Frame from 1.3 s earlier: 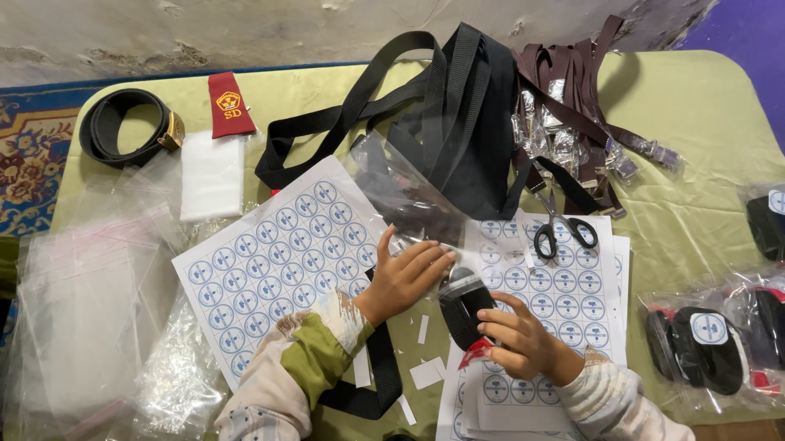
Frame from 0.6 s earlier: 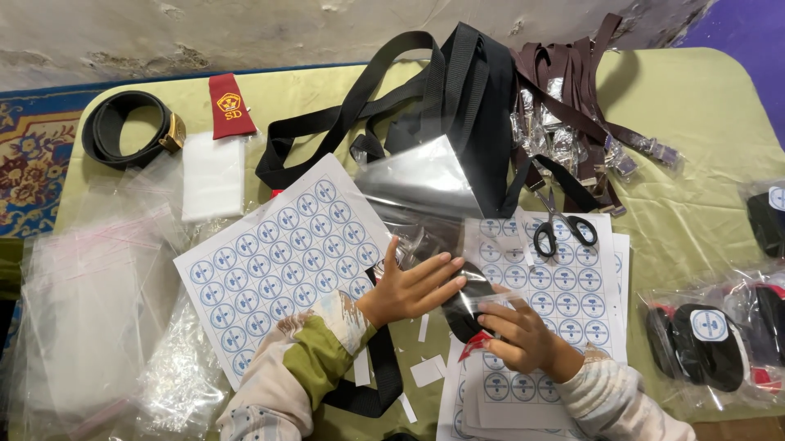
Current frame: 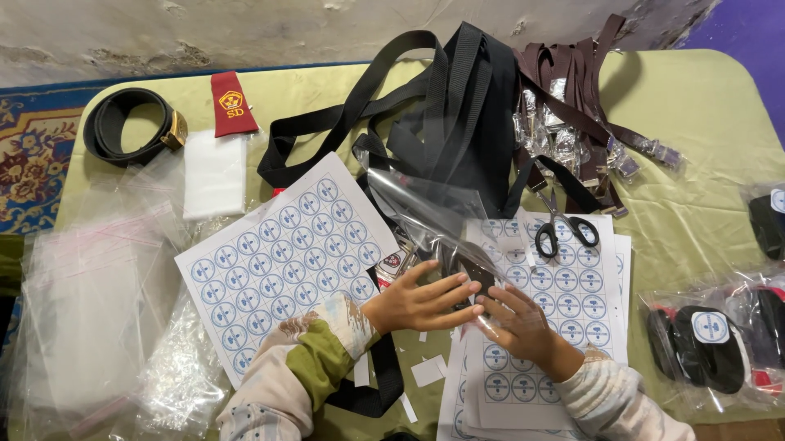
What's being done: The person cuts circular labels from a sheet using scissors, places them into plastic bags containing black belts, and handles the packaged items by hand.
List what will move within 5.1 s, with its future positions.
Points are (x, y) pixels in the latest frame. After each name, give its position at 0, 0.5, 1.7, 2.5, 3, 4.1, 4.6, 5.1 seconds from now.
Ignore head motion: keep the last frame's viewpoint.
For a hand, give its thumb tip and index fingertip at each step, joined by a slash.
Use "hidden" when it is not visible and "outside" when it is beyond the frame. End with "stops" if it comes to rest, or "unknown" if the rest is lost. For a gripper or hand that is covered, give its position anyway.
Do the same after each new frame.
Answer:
clear plastic bag: (439, 245) (447, 251) (455, 267) (460, 265) (447, 273) (458, 269) (453, 267) (464, 252)
rolled black belt: (470, 289) (470, 288) (454, 289) (464, 268) (461, 298) (461, 279) (456, 292) (472, 268)
left hand: (471, 319)/(479, 309) (416, 255)/(383, 227) (441, 281)/(462, 245) (448, 303)/(451, 237) (418, 279)/(442, 223) (446, 282)/(459, 236) (439, 292)/(451, 260) (437, 274)/(446, 242)
right hand: (479, 319)/(479, 319) (484, 324)/(493, 330) (467, 327)/(474, 332) (482, 315)/(477, 309) (481, 336)/(486, 339) (465, 326)/(468, 325) (454, 335)/(462, 337) (470, 313)/(473, 310)

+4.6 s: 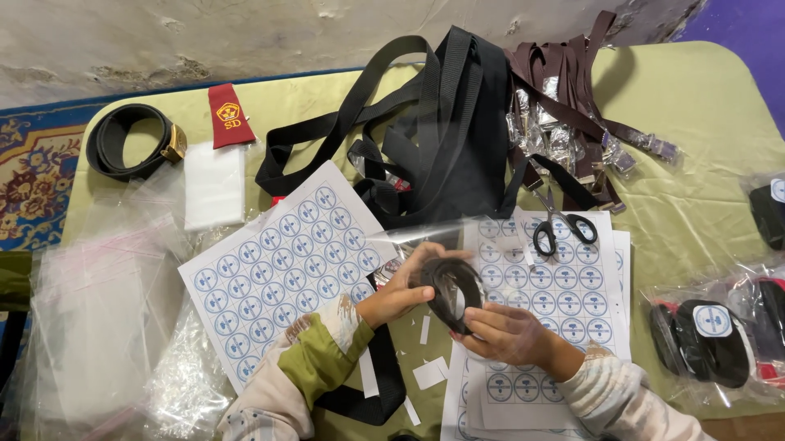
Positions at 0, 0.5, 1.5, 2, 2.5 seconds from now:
clear plastic bag: (449, 267) (462, 252) (463, 265) stops
rolled black belt: (453, 292) (469, 268) (458, 276) (449, 272) (452, 275)
left hand: (434, 292)/(447, 260) (435, 275)/(443, 243) (445, 309)/(427, 232) (448, 290)/(436, 238) (446, 294)/(446, 241)
right hand: (454, 335)/(461, 337) (469, 312)/(472, 310) (462, 323)/(451, 322) (466, 331)/(459, 303) (465, 340)/(456, 293)

